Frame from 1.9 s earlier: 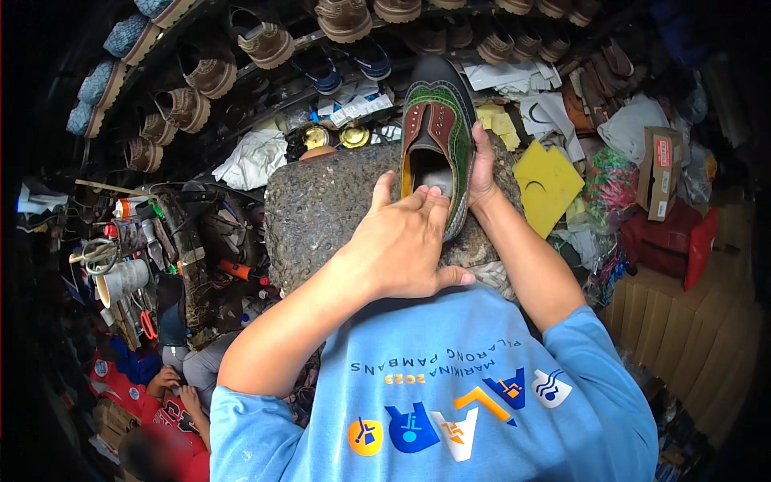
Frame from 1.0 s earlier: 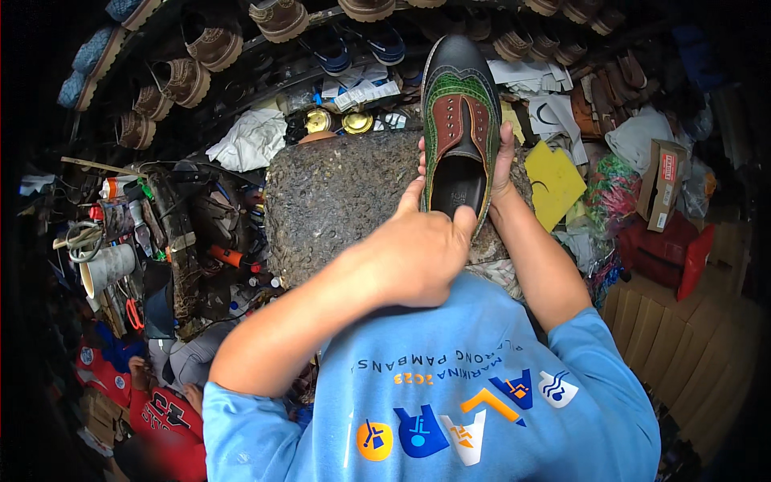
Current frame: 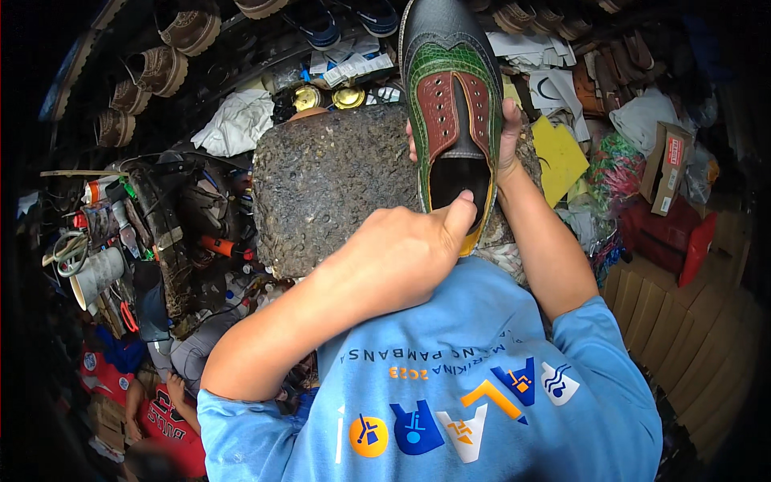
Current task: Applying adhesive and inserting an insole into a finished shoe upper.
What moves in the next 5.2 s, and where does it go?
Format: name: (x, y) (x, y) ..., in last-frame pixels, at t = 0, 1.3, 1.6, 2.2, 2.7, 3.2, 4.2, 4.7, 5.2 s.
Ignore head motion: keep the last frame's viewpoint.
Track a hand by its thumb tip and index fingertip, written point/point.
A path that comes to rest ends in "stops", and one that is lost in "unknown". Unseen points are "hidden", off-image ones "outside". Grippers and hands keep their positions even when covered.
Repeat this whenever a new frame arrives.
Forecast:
green, brown and black brogue shoe: (454, 120) (482, 126) (502, 129) (473, 121) (463, 117) (455, 112) (502, 126) (494, 110) (411, 151)
left hand: (440, 244)/(463, 204) (429, 258)/(441, 221) (416, 261)/(436, 197) (430, 244)/(438, 212) (462, 275)/(432, 204) (441, 171)/(449, 150) (422, 255)/(432, 205) (430, 258)/(431, 176) (500, 269)/(516, 243)
right hand: (511, 97)/(432, 80) (541, 130)/(482, 88) (554, 145)/(500, 99) (530, 112)/(473, 80) (506, 87)/(456, 76) (504, 89)/(444, 79) (534, 206)/(499, 121) (544, 156)/(466, 92) (464, 101)/(468, 85)

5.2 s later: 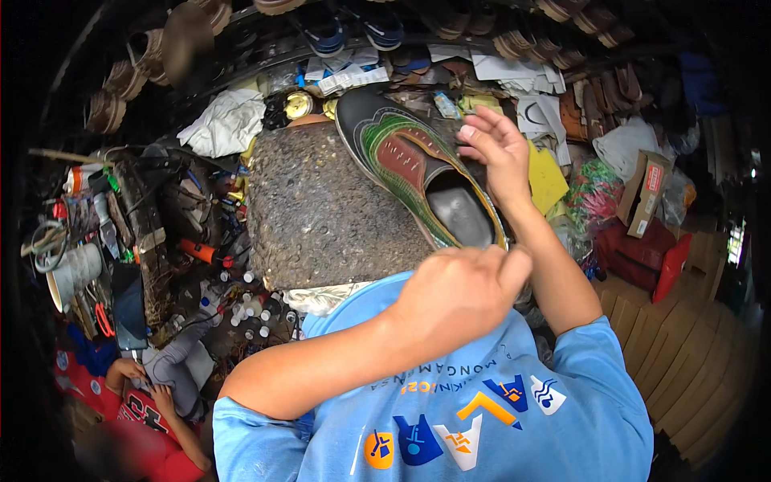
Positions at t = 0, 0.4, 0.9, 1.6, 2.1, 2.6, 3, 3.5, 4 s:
green, brown and black brogue shoe: (418, 171) (459, 233) (444, 196) (425, 153) (483, 140) (474, 135) (465, 132) (460, 141) (453, 133)
left hand: (497, 289)/(513, 266) (454, 174)/(491, 140) (463, 186)/(459, 156) (440, 253)/(447, 216) (482, 279)/(483, 261) (504, 254)/(474, 181) (481, 267)/(470, 184) (445, 311)/(442, 255) (489, 267)/(452, 186)
right hand: (468, 126)/(471, 109) (511, 261)/(488, 231) (486, 246)/(488, 237) (488, 243)/(488, 237) (542, 128)/(449, 119) (548, 144)/(451, 108) (550, 153)/(444, 105) (539, 152)/(444, 109) (535, 143)/(435, 101)

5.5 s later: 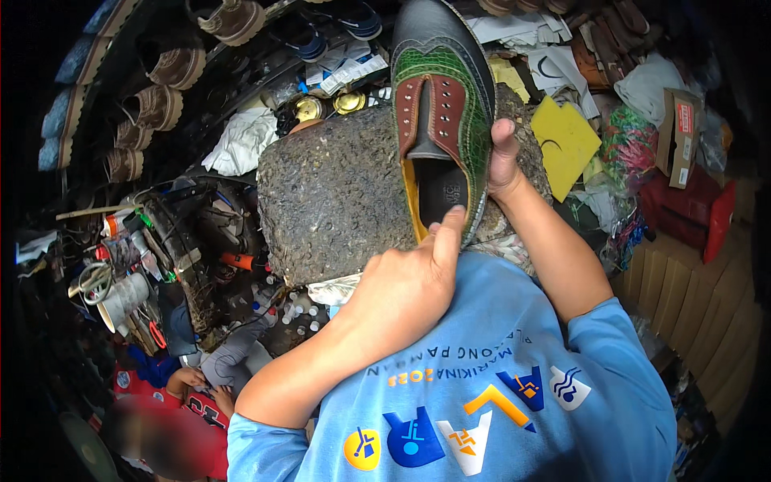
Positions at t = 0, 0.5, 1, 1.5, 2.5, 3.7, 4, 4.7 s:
green, brown and black brogue shoe: (441, 120) (424, 126) (418, 123) (388, 155) (417, 147) (699, 77) hidden hidden
left hand: (434, 269)/(447, 207) (444, 267)/(462, 215) (451, 258)/(469, 219) (467, 259)/(482, 226) (417, 196)/(413, 200) (322, 228)/(332, 155) (306, 276)/(294, 226) unknown
right hand: (514, 122)/(430, 91) (533, 127)/(433, 99) (528, 119)/(433, 94) (531, 142)/(540, 114) (496, 235)/(496, 225) (614, 161)/(650, 149) unknown

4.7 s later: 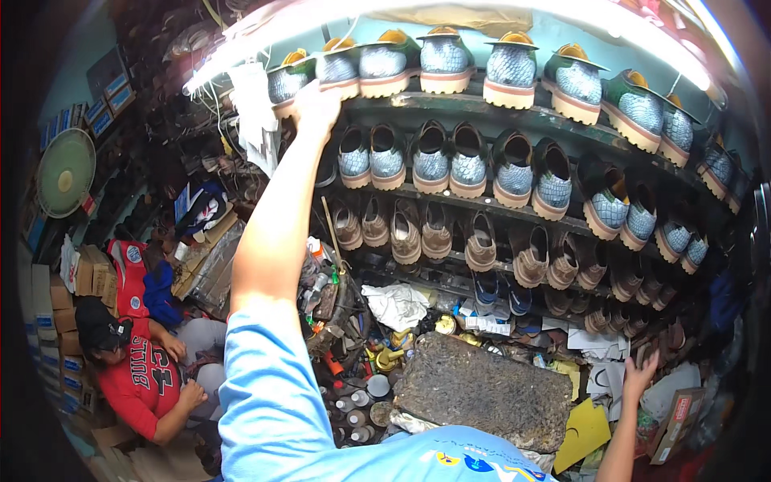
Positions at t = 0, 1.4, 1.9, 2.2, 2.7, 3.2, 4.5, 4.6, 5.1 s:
green, brown and black brogue shoe: (335, 70) (443, 299) (540, 371) (535, 378) (539, 377) (536, 384) (532, 379) (529, 378) (535, 375)
black half insole: hidden (472, 360) (447, 377) (469, 377) stops
left hand: (335, 87)/(316, 82) (435, 386)/(437, 381) (409, 390)/(404, 400) (421, 403)/(425, 394) (487, 431)/(515, 411) (480, 425)/(508, 412) (479, 419)/(491, 408) (477, 416)/(493, 403) (490, 410)/(500, 401)
right hand: (630, 361)/(656, 350) (524, 350)/(477, 344) (580, 385)/(529, 349) (571, 384)/(531, 360) (570, 390)/(526, 364) (568, 397)/(526, 367) (555, 382)/(526, 368) (553, 378)/(526, 366) (558, 372)/(526, 360)

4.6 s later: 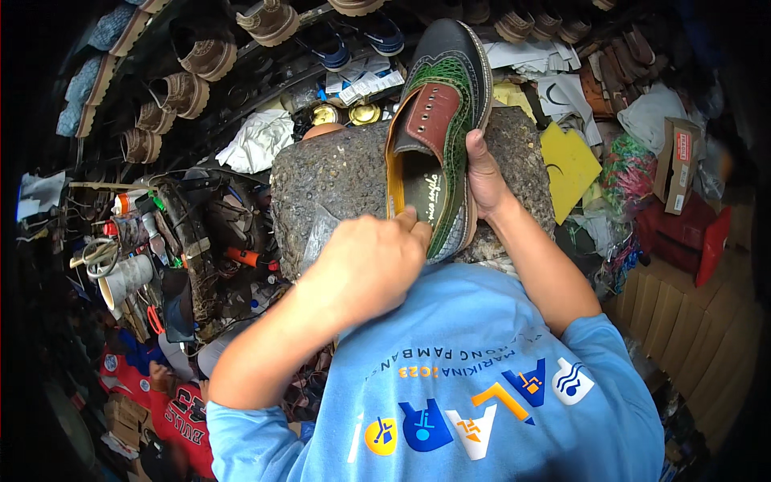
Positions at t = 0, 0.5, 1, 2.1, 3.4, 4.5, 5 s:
green, brown and black brogue shoe: (438, 142) (445, 134) (432, 137) (433, 166) (433, 166) (433, 166) (425, 196)
black half insole: (319, 235) (319, 235) (319, 235) (328, 249) (309, 202) (418, 242) (159, 220)
left hand: (394, 250)/(407, 212) (404, 235)/(413, 207) (444, 188)/(443, 192) (326, 280)/(295, 255) (298, 221)/(289, 201) (377, 281)/(385, 236) (166, 254)/(166, 202)
right hand: (477, 129)/(424, 124) (480, 116)/(418, 116) (456, 132)/(410, 125) (512, 144)/(509, 129) (515, 171)/(520, 107) (524, 296)/(562, 172) (504, 256)/(516, 232)

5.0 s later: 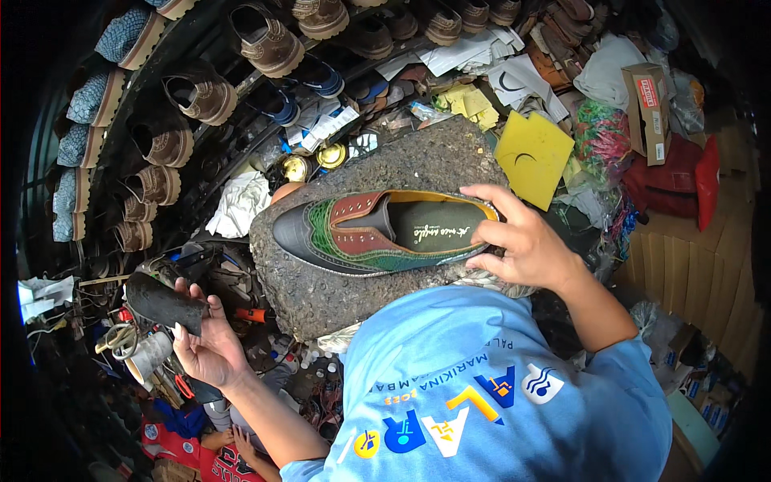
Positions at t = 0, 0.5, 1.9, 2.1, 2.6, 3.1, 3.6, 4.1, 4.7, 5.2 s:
green, brown and black brogue shoe: (385, 231) (377, 235) (406, 227) (396, 227) (387, 223) (390, 224) (391, 235) (393, 237) (389, 234) (378, 237)
black half insole: (165, 304) (197, 272) (452, 226) (450, 227) (457, 238) (459, 239) (450, 256) (442, 259) (430, 250) (409, 241)
left hand: (177, 331)/(168, 287) (208, 299)/(199, 262) (398, 240)/(414, 230) (390, 248)/(404, 242) (415, 263)/(419, 252) (422, 262)/(424, 252) (420, 278)/(412, 277) (416, 281)/(407, 276) (403, 268)/(408, 249) (436, 311)/(439, 260)
right hand: (475, 269)/(478, 245) (478, 250)/(433, 243) (484, 262)/(498, 230) (465, 245)/(482, 213) (472, 261)/(479, 216) (473, 260)/(479, 217) (468, 287)/(478, 243) (464, 289)/(475, 244) (475, 269)/(475, 258) (472, 262)/(460, 244)

